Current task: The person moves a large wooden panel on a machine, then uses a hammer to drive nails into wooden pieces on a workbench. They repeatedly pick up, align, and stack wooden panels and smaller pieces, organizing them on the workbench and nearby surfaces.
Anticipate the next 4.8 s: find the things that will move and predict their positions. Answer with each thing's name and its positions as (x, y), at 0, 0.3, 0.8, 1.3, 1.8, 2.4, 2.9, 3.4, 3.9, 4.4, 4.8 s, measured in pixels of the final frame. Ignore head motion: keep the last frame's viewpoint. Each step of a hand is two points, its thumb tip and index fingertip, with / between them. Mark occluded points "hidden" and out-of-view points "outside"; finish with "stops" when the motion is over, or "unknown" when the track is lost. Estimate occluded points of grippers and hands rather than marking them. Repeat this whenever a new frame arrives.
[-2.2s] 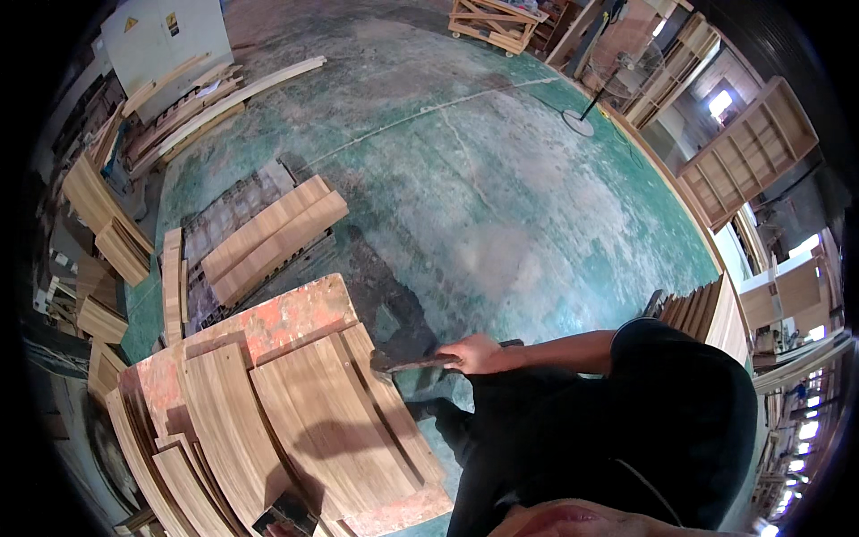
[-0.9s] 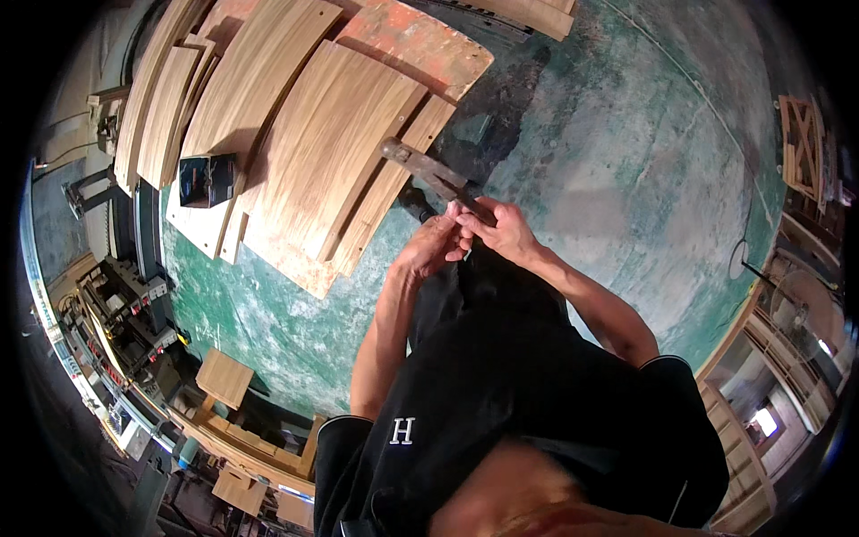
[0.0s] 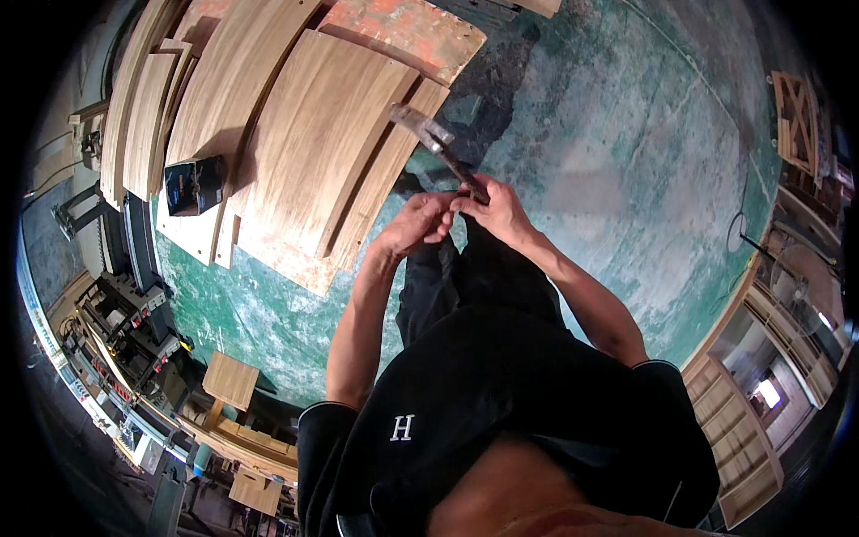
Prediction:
claw hammer: (442, 150) (505, 147) (515, 179) (474, 145) (459, 141) (457, 132) (382, 189) (361, 237) (369, 232) (401, 230) (398, 238)
left hand: (443, 194)/(450, 215) (428, 131)/(424, 142) (423, 129)/(420, 122) (412, 161)/(397, 155) (410, 163)/(396, 163) (406, 160)/(398, 162) (390, 212)/(389, 208) (393, 248)/(403, 231) (366, 244)/(366, 246) (368, 240)/(361, 235) (359, 253)/(358, 253)
right hand: (455, 203)/(468, 193) (500, 191)/(510, 195) (510, 216)/(516, 222) (482, 183)/(493, 182) (472, 167)/(484, 165) (470, 161)/(487, 161) (418, 217)/(423, 205) (404, 252)/(403, 236) (404, 255)/(407, 241) (432, 255)/(436, 244) (431, 260)/(436, 249)

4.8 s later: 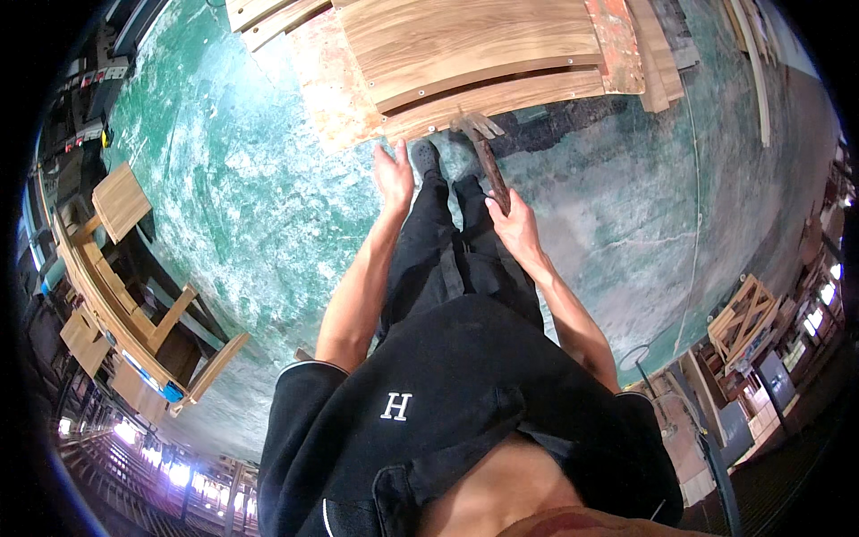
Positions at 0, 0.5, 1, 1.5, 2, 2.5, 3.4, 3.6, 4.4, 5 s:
claw hammer: (486, 157) (468, 148) (466, 141) (494, 140) (632, 44) (610, 13) stops
pair of short wooden panels: (476, 48) (476, 48) (476, 48) (476, 48) (476, 48) (472, 31) (479, 78) (484, 80) (454, 128) (401, 198)
left hand: (406, 141)/(399, 141) (394, 116)/(404, 113) (397, 118)/(406, 122) (400, 122)/(409, 126) (363, 138)/(370, 140) (387, 87)/(377, 108) (404, 152)/(399, 172) (389, 150)/(390, 157) (388, 212)/(411, 214) (387, 305)/(411, 298)
right hand: (490, 200)/(496, 194) (476, 187)/(489, 184) (469, 180)/(481, 175) (505, 175)/(521, 179) (628, 68)/(637, 73) (576, 25)/(584, 29) (572, 66)/(586, 65) (574, 57)/(581, 56) (525, 28)/(532, 25) (418, 102)/(450, 98)

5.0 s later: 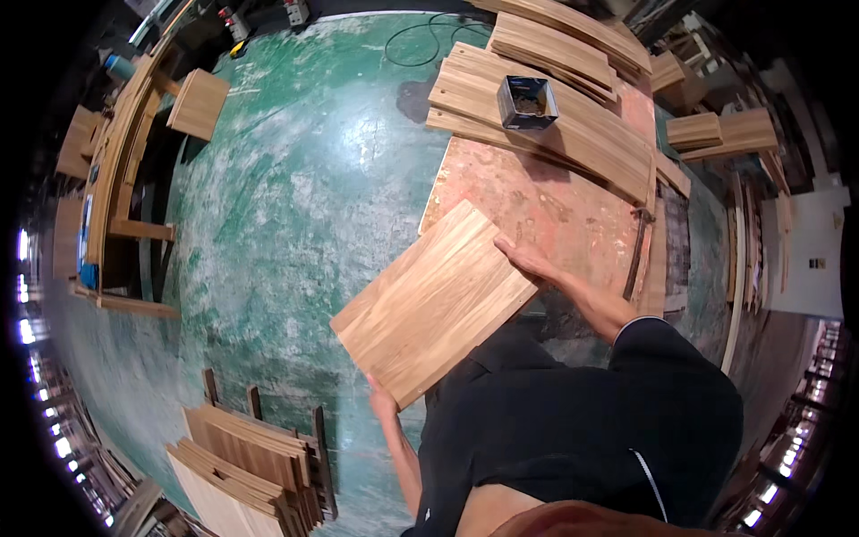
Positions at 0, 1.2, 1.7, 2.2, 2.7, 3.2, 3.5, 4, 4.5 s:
pair of short wooden panels: (436, 302) (509, 223) (517, 215) (514, 208) hidden hidden hidden hidden hidden
left hand: (366, 375)/(381, 387) (374, 267)/(371, 260) (335, 376)/(334, 377) (287, 280)/(286, 281) (252, 222)/(256, 223) (253, 144)/(254, 148) (229, 67)/(231, 69) (247, 32)/(248, 32) (230, 8)/(232, 11)
right hand: (500, 243)/(513, 255) (575, 238)/(582, 238) (484, 241)/(499, 231) (408, 203)/(413, 202) (338, 104)/(344, 104) (306, 43)/(312, 46) (358, 40)/(356, 43) outside outside

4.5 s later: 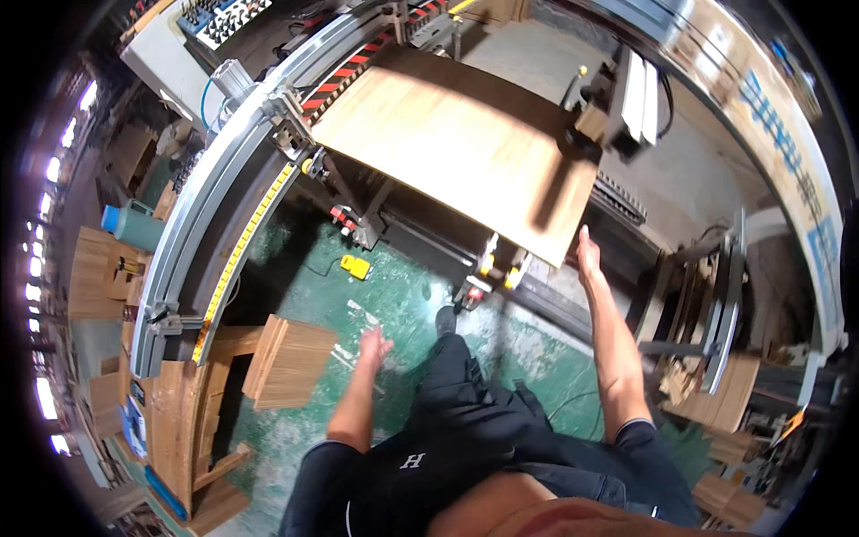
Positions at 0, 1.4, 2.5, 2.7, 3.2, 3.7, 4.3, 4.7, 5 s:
large wide wooden panel: (463, 148) (452, 366) outside outside outside outside outside outside outside
left hand: (370, 328)/(373, 331) (424, 431)/(429, 416) outside outside outside outside outside outside outside
right hand: (576, 222)/(566, 238) (627, 308)/(627, 317) outside/(366, 535) outside outside outside outside outside outside

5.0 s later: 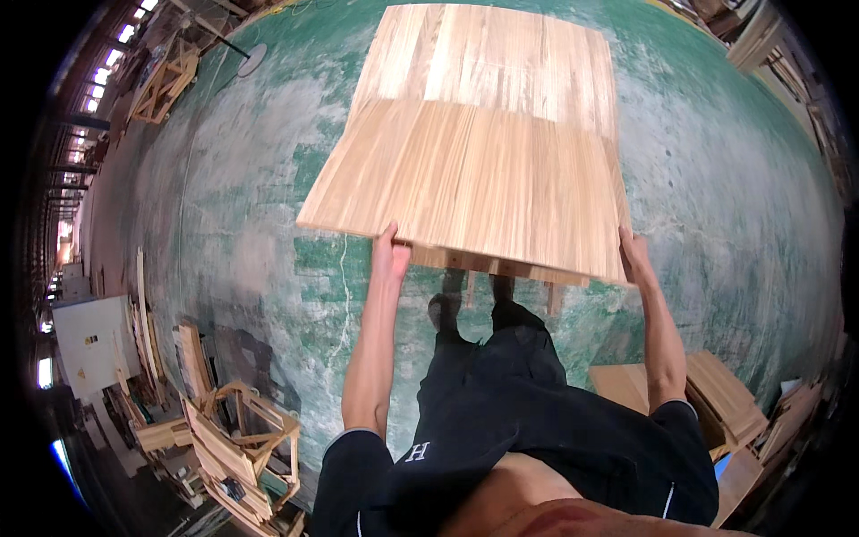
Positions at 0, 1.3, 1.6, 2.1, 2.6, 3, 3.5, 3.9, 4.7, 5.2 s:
small open box of dowels: (235, 494) (235, 494) (235, 494) (235, 494) (235, 494) (233, 496) (210, 471) (191, 431) stops
large wide wooden panel: (476, 185) (309, 408) stops
left hand: (392, 225)/(397, 218) (433, 453)/(432, 454) (442, 480)/(444, 481) (393, 501)/(394, 502) (360, 505)/(360, 505) (321, 534)/(323, 534) (290, 520)/(296, 520) (275, 522)/(282, 525) (263, 505)/(272, 507) (271, 510)/(283, 506)
right hand: (619, 227)/(615, 242) (423, 333)/(427, 325) (372, 375)/(378, 371) (313, 403)/(317, 401) (246, 478)/(248, 474) (235, 495)/(238, 487) (212, 465)/(214, 463) (198, 428)/(201, 427) (263, 486)/(267, 476) (270, 505)/(276, 501)

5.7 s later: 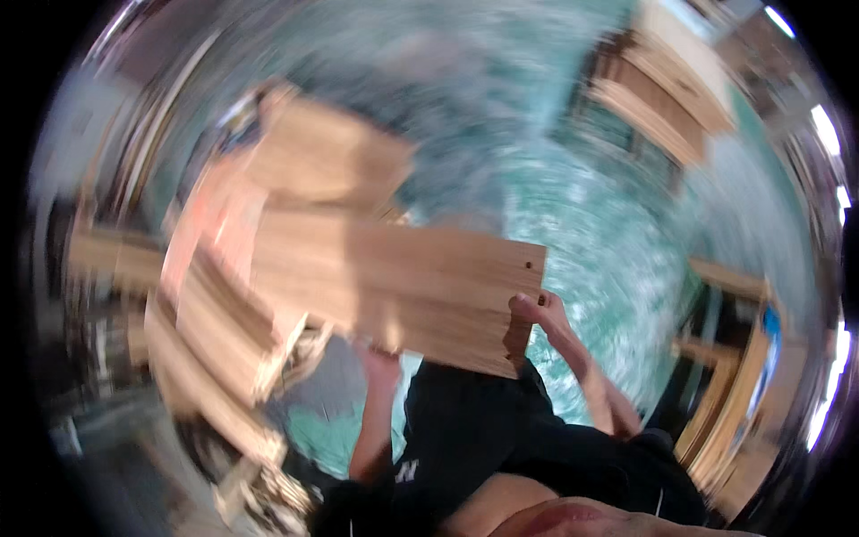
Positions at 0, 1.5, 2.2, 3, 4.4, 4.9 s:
pair of long wooden boards with corner holes: (396, 289) (639, 131) (690, 102) (690, 68) (676, 57) (676, 57)
left hand: (356, 334)/(380, 320) (572, 84)/(578, 95) (662, 60)/(660, 72) (661, 43)/(657, 52) (657, 143)/(657, 142) (659, 231)/(657, 238)
right hand: (522, 295)/(521, 299) (719, 185)/(712, 200) (742, 167)/(733, 175) (737, 107)/(734, 114) (690, 86)/(688, 85) (645, 97)/(648, 97)

